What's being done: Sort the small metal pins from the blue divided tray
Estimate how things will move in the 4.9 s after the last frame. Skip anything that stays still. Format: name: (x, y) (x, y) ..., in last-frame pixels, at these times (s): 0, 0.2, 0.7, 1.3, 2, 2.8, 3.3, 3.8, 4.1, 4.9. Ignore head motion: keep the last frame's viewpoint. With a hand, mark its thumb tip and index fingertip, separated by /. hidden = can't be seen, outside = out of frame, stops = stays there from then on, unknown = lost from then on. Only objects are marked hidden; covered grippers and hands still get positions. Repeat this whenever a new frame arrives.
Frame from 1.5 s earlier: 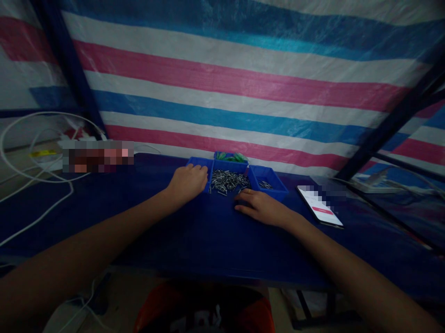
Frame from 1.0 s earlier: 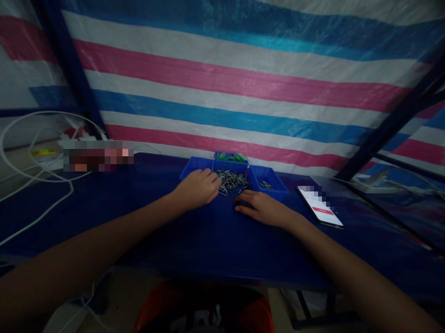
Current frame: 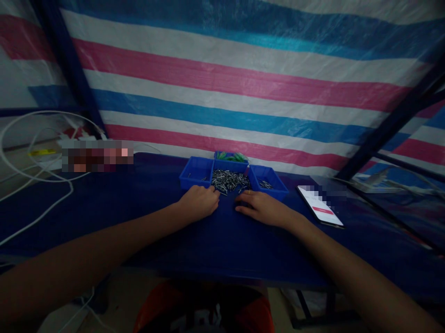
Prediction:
left hand: (218, 201)/(214, 199) (219, 203)/(214, 202) (219, 201)/(213, 200) (223, 207)/(220, 205) (226, 212)/(223, 210) (226, 214)/(228, 215) (230, 213)/(232, 215) (226, 207)/(223, 206) (227, 205)/(223, 204) (234, 211)/(230, 207)
right hand: (237, 208)/(233, 204) (237, 209)/(233, 204) (237, 209)/(233, 204) (237, 210)/(233, 205) (238, 209)/(233, 205) (236, 212)/(233, 210) (238, 210)/(239, 213) stops

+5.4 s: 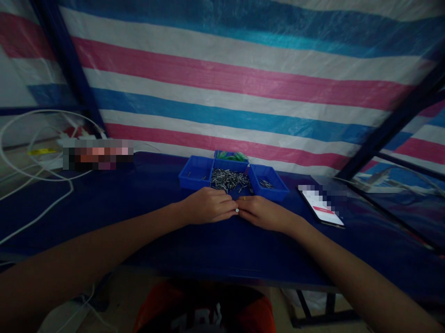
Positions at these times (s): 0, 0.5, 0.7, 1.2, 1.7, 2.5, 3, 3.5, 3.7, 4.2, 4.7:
small metal pin: (237, 210) (235, 207) (235, 204) (232, 205) (229, 205) hidden hidden hidden (229, 198) (231, 196) (233, 199)
left hand: (235, 213)/(230, 210) (234, 209)/(229, 206) (230, 203)/(227, 202) (228, 208)/(224, 206) (228, 209)/(224, 207) (227, 209)/(223, 207) (227, 210)/(223, 207) (227, 207)/(222, 205) (226, 204)/(222, 203) (225, 199)/(222, 200) (229, 203)/(226, 202)
right hand: (236, 212)/(236, 217) (235, 209)/(237, 214) (237, 207)/(237, 211) (236, 209)/(233, 209) (236, 214)/(229, 210) (237, 216)/(227, 210) (238, 218)/(225, 209) (238, 212)/(226, 202) (240, 206)/(229, 197) (239, 207)/(230, 199) (239, 206)/(234, 204)

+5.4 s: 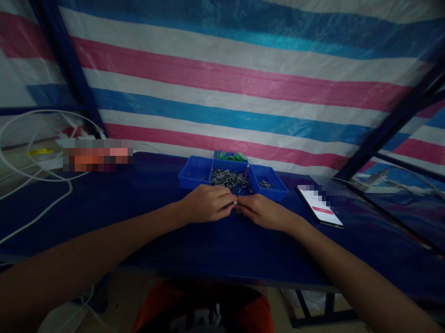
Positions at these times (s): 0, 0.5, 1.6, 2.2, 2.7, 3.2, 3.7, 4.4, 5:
left hand: (233, 205)/(233, 202) (232, 205)/(230, 203) (227, 209)/(224, 207) (229, 205)/(226, 203) (233, 212)/(232, 209) (233, 209)/(229, 206) (226, 206)/(223, 205) (229, 208)/(225, 205) (207, 173)/(204, 171)
right hand: (237, 208)/(237, 214) (236, 211)/(237, 214) (238, 207)/(233, 206) (239, 208)/(236, 211) (239, 211)/(239, 215) (239, 207)/(239, 210) (237, 208)/(236, 209) (240, 202)/(237, 203) (239, 210)/(234, 206)

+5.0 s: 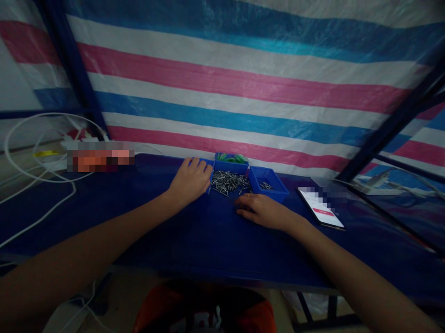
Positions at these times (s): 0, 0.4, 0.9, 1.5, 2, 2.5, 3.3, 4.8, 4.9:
left hand: (208, 175)/(205, 172) (220, 202)/(216, 199) (217, 200)/(217, 198) (217, 200)/(220, 196) (217, 201)/(219, 198) (216, 201)/(221, 196) (217, 202)/(225, 195) (231, 209)/(229, 208) (231, 209)/(229, 208)
right hand: (239, 211)/(234, 208) (239, 212)/(234, 207) (239, 212)/(234, 208) (239, 213)/(234, 209) (238, 213)/(234, 208) (238, 213)/(234, 209) (239, 214)/(234, 209) (235, 211)/(238, 216) (235, 211)/(237, 215)

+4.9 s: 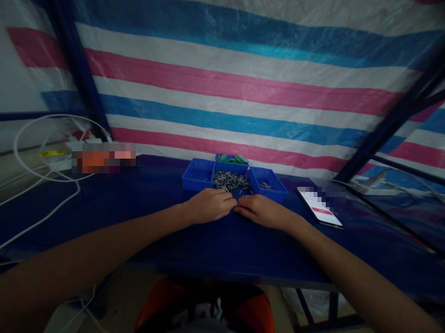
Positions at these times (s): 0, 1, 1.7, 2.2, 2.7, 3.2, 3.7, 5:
right hand: (236, 210)/(238, 214) (237, 208)/(241, 213) (237, 208)/(240, 213) (237, 208)/(237, 210) (237, 213)/(232, 212) (238, 213)/(230, 209) (239, 216)/(225, 208) (238, 218)/(225, 208)

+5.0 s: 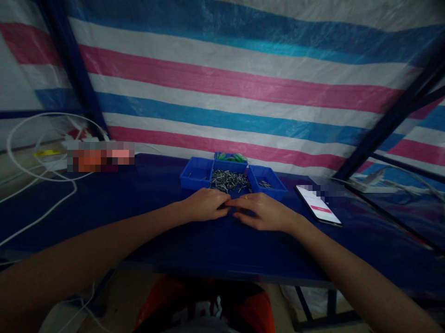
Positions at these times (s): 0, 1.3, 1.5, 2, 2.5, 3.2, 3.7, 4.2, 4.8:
left hand: (228, 209)/(225, 207) (227, 207)/(227, 203) (229, 201)/(227, 194) (229, 193)/(228, 179) (229, 197)/(228, 172) (225, 203)/(224, 202) (227, 208)/(224, 206) (227, 206)/(224, 206) (231, 206)/(228, 205)
right hand: (237, 216)/(224, 207) (237, 208)/(225, 197) (239, 203)/(228, 189) (239, 201)/(233, 176) (236, 195)/(237, 174) (239, 202)/(233, 198) (241, 205)/(232, 206) (240, 204)/(230, 205) (235, 208)/(236, 211)

